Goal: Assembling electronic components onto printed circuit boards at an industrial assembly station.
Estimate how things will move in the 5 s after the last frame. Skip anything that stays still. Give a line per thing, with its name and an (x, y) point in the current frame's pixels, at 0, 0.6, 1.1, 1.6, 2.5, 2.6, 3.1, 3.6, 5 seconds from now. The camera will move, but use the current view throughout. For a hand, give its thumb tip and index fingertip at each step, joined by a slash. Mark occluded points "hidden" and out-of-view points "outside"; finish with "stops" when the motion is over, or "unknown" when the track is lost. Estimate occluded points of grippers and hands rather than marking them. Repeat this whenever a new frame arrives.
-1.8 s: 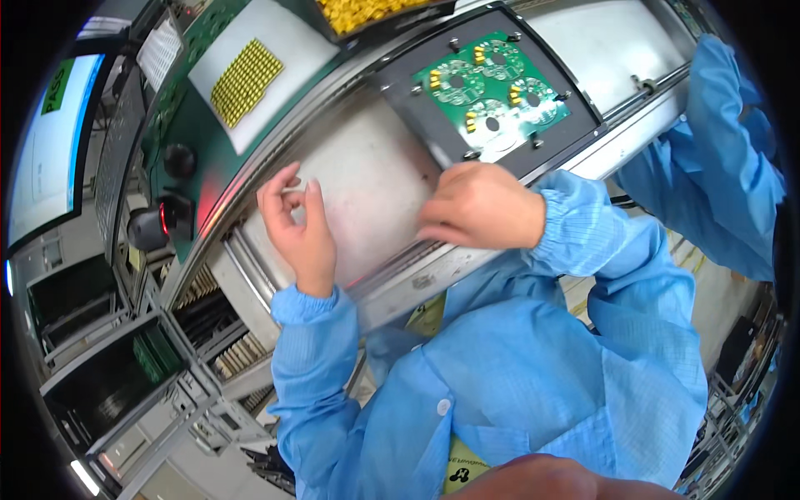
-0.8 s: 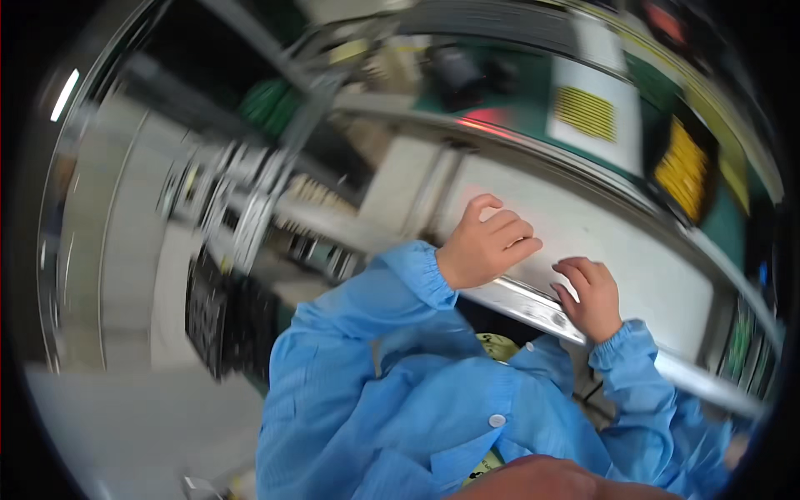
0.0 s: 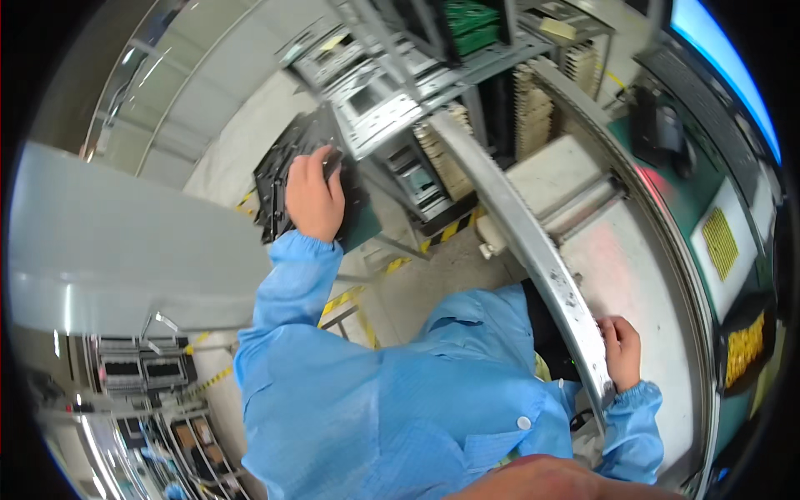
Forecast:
black PCB carrier tray: (304, 169) (652, 252) (643, 252) (646, 266) (685, 293) stops
green circuit board panel: hidden hidden hidden (468, 12) (658, 195) (659, 185) (651, 176) (637, 156) (665, 190)
left hand: (333, 170)/(329, 146) (608, 326)/(642, 332) (570, 195)/(578, 175) (477, 40)/(478, 29) (622, 213)/(653, 223) (628, 200)/(658, 209) (627, 201)/(660, 210) (638, 191)/(664, 196) (631, 175)/(636, 179)
right hand: (607, 324)/(601, 326) (645, 304)/(643, 289) (625, 300)/(629, 290) (637, 346)/(649, 326) (660, 337)/(677, 330) (659, 338)/(675, 330) (654, 334)/(669, 326) (653, 335)/(667, 327) (657, 313)/(663, 300)

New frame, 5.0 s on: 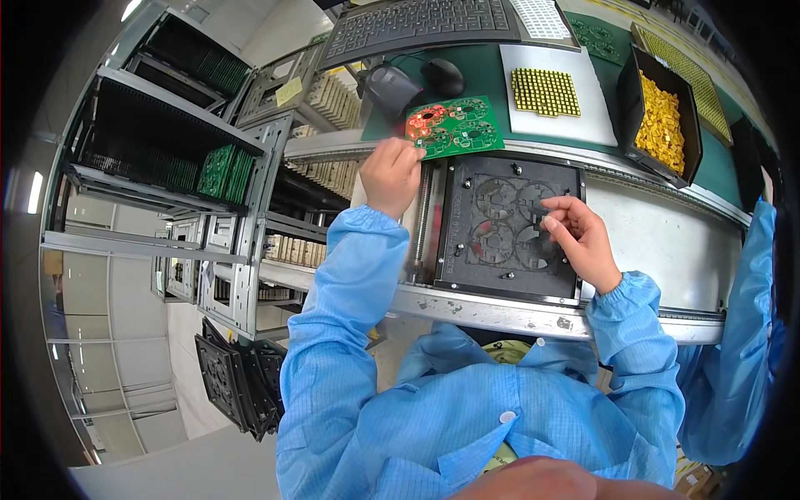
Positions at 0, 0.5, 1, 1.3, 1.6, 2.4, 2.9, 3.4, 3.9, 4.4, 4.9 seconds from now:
green circuit board panel: (454, 127) (458, 124) (454, 159) (458, 137) (453, 125) (533, 219) (525, 225) stops
left hand: (414, 157)/(418, 157) (415, 149)/(413, 150) (412, 142)/(406, 140) (409, 131)/(403, 131) (410, 129)/(404, 130) (483, 273)/(482, 255) (481, 234)/(491, 214) (485, 187)/(494, 166) (520, 189)/(532, 157) (521, 195)/(532, 179) (477, 259)/(488, 245)
right hand: (548, 224)/(544, 207) (548, 227)/(543, 213) (546, 231)/(541, 221) (545, 231)/(540, 222) (544, 235)/(540, 225) (577, 219)/(578, 184) (563, 238)/(574, 201) (562, 233)/(561, 212) (574, 198)/(576, 197) (575, 206)/(578, 196) (572, 233)/(574, 224)

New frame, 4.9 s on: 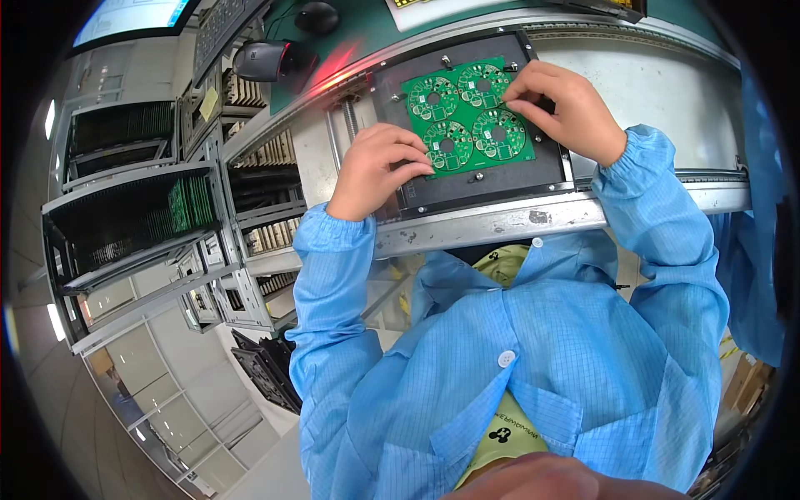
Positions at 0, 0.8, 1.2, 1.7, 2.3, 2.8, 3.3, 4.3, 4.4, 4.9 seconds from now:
yellow and black inductor: hidden hidden hidden hidden hidden (469, 75) (477, 74) (485, 73) stops
yellow and black inductor: hidden hidden hidden hidden (528, 46) (555, 49) (555, 50) (504, 119) stops
left hand: (422, 174)/(427, 156) (469, 170)/(481, 169) (422, 22)/(422, 12) outside/(435, 2) (425, 1)/outside (460, 80)/(463, 75) (471, 78)/(470, 74) (452, 78)/(453, 74) (449, 82)/(450, 77) (433, 90)/(435, 84)
right hand: (519, 108)/(516, 96) (548, 137)/(541, 116) (490, 38)/(484, 21) outside (533, 39)/(517, 47) (568, 46)/(548, 58) (570, 49)/(550, 63) (514, 124)/(514, 114) stops

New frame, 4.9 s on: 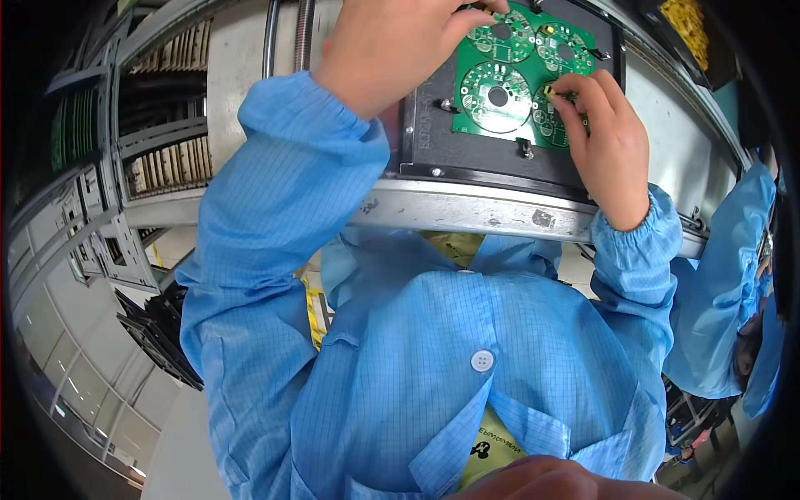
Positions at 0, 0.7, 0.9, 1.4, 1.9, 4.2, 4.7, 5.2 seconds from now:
yellow and black inductor: (549, 90) (543, 92) (538, 91) (531, 96) stops
yellow and black inductor: (492, 14) (501, 15) (503, 15) (510, 16) (515, 15) (544, 26) stops
yellow and black inductor: hidden hidden hidden hidden hidden (490, 76) (501, 81) (507, 85)
left hand: (495, 17)/(503, 12) (479, 14)/(485, 10) (509, 19)/(514, 12) (515, 22)/(521, 20) (501, 16)/(509, 14) (477, 74)/(489, 69) (487, 79)/(498, 75) (493, 82)/(504, 80)
right hand: (559, 100)/(561, 90) (563, 101)/(569, 92) (560, 99)/(566, 88) (580, 94)/(585, 85) (595, 72)/(591, 76) unknown

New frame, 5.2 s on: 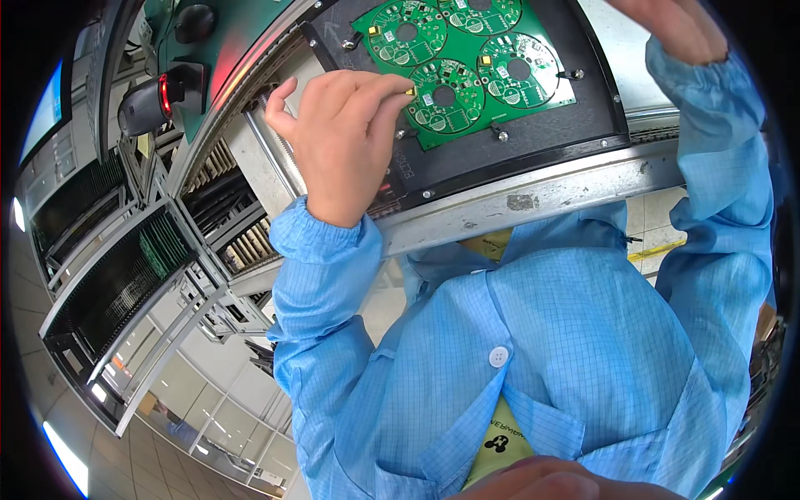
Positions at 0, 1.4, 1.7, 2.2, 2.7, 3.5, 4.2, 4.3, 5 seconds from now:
yellow and black inductor: (410, 91) hidden hidden hidden hidden (355, 121) stops
bunch of yellow capacitors: hidden (447, 49) (432, 53) (442, 50) (410, 56) (338, 55) (352, 50) stops
yellow box capacitor: hidden hidden hidden hidden hidden (368, 44) (389, 29) (393, 26) (397, 25)
left hand: (398, 98)/(401, 91) (435, 29)/(455, 6) (428, 45)/(445, 14) (440, 41)/(451, 11) (415, 45)/(430, 32) (368, 49)/(361, 33) (377, 36)/(377, 30) (379, 36)/(382, 29) (380, 35)/(384, 23)

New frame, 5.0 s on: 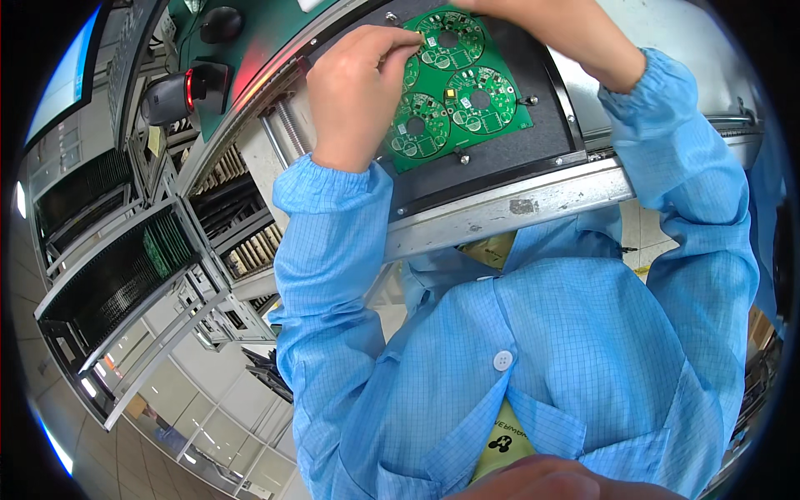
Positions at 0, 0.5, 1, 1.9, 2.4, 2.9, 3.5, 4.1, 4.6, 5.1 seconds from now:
bunch of yellow capacitors: (378, 57) (377, 54) (376, 70) hidden hidden hidden (385, 98) (372, 73) (380, 64) (379, 63)
bunch of yellow capacitors: (473, 13) (427, 24) (428, 24) hidden hidden hidden (533, 27) hidden hidden hidden
yellow box capacitor: (419, 43) (436, 37) stops
yellow box capacitor: hidden hidden hidden (457, 97) (475, 95) stops
yellow box capacitor: hidden hidden hidden hidden hidden hidden (479, 51) (484, 71) stops
left hand: (405, 50)/(410, 40) (376, 57)/(380, 35) (404, 59)/(408, 40) (451, 107)/(449, 89) (457, 104)/(459, 93) (456, 102)/(465, 94) (437, 96)/(436, 63) (373, 63)/(369, 38) (377, 70)/(382, 54) (385, 71)/(388, 51)
right hand: outside (442, 23)/(437, 16) (445, 23)/(439, 20) outside outside outside (491, 56)/(492, 46) (503, 74)/(498, 66) (502, 76)/(496, 68) (488, 23)/(465, 4)

